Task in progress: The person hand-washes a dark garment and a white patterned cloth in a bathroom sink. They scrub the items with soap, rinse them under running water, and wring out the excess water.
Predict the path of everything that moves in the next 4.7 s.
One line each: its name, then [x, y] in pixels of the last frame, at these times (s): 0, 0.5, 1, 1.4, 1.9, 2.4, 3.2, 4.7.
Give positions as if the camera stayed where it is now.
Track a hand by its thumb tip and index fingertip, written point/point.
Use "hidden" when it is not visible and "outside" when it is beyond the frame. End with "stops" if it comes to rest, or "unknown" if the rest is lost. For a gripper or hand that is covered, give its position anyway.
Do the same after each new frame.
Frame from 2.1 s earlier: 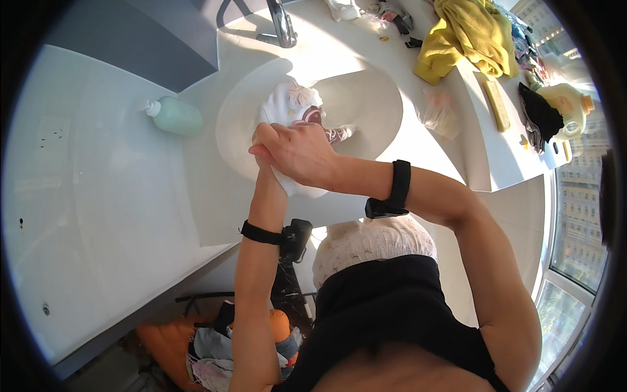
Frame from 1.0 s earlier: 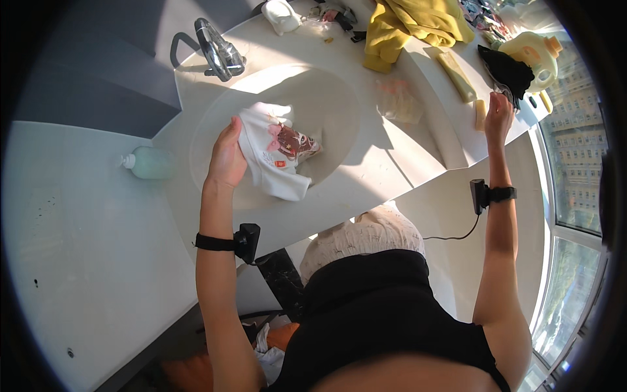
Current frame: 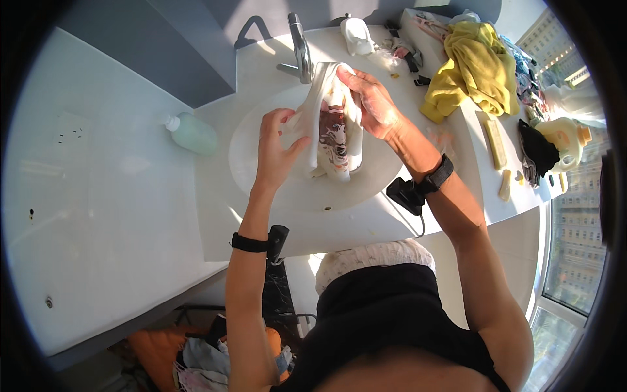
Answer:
white patterned cloth: [331, 122] [326, 125] [335, 127] [338, 133] [337, 133] [339, 135] [323, 152] [337, 141]
left hand: [304, 135]/[290, 117] [282, 106]/[287, 113] [295, 105]/[308, 111] [302, 118]/[320, 117] [308, 114]/[327, 113] [308, 121]/[328, 116] [288, 121]/[304, 131] [302, 136]/[317, 134]
right hand: [340, 70]/[331, 74] [356, 79]/[343, 76] [330, 93]/[328, 95] [297, 123]/[311, 132] [297, 130]/[306, 136] [288, 135]/[303, 144] [317, 92]/[319, 116] [297, 130]/[312, 143]

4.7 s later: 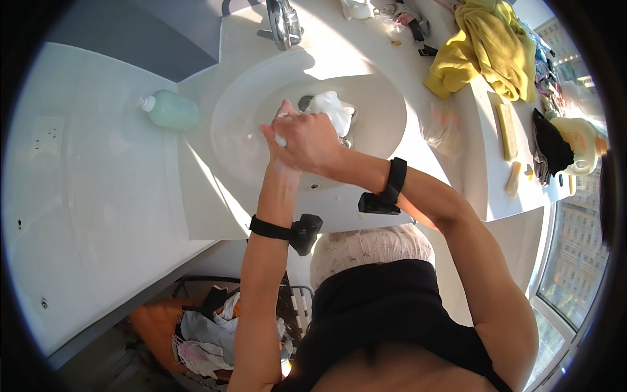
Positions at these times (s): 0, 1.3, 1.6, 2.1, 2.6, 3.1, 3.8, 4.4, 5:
white patterned cloth: [326, 116] [323, 118] [313, 115] [314, 119] [311, 142] [327, 142] [323, 137] [326, 129] [316, 137]
left hand: [284, 110]/[303, 107] [279, 99]/[303, 97] [271, 92]/[295, 96] [278, 103]/[294, 108] [275, 97]/[299, 102] [296, 106]/[310, 102] [300, 102]/[316, 100] [298, 102]/[317, 103] [298, 96]/[318, 92]
right hand: [278, 104]/[298, 118] [271, 118]/[292, 124] [333, 51]/[323, 79] [348, 50]/[318, 79] [286, 105]/[311, 122] [286, 91]/[310, 112] [283, 89]/[310, 108] [291, 93]/[311, 111] [289, 74]/[309, 98]

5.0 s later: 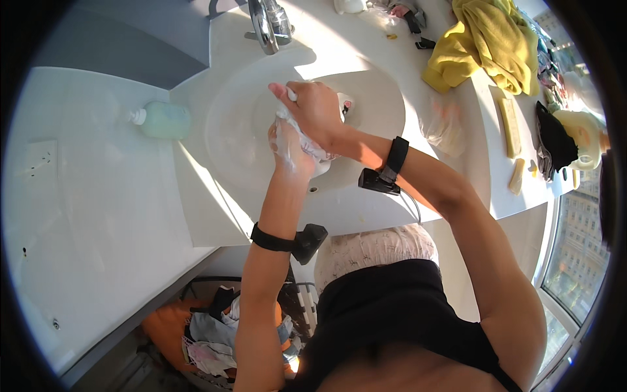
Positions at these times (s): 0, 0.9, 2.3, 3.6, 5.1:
white patterned cloth: [310, 142] [307, 123] [324, 115] [313, 121] [301, 129]
left hand: [287, 101]/[308, 95] [247, 104]/[272, 108] [280, 115]/[297, 103] [276, 109]/[296, 105] [242, 108]/[259, 113]
right hand: [276, 79]/[299, 102] [331, 50]/[318, 75] [260, 127]/[283, 136] [266, 121]/[285, 130] [334, 44]/[318, 72]

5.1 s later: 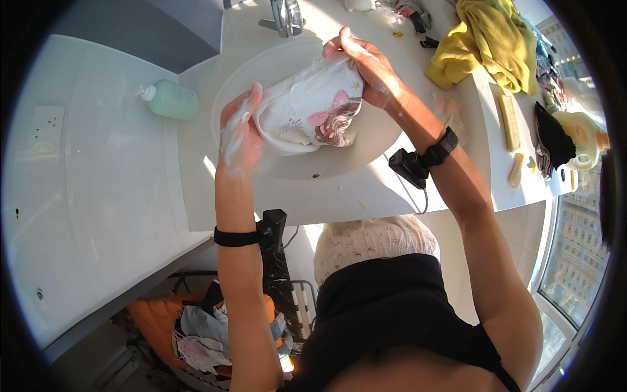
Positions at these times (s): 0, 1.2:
white patterned cloth: [309, 108] [332, 112]
left hand: [253, 84]/[269, 91] [289, 97]/[311, 84]
right hand: [344, 30]/[328, 56] [275, 107]/[295, 119]

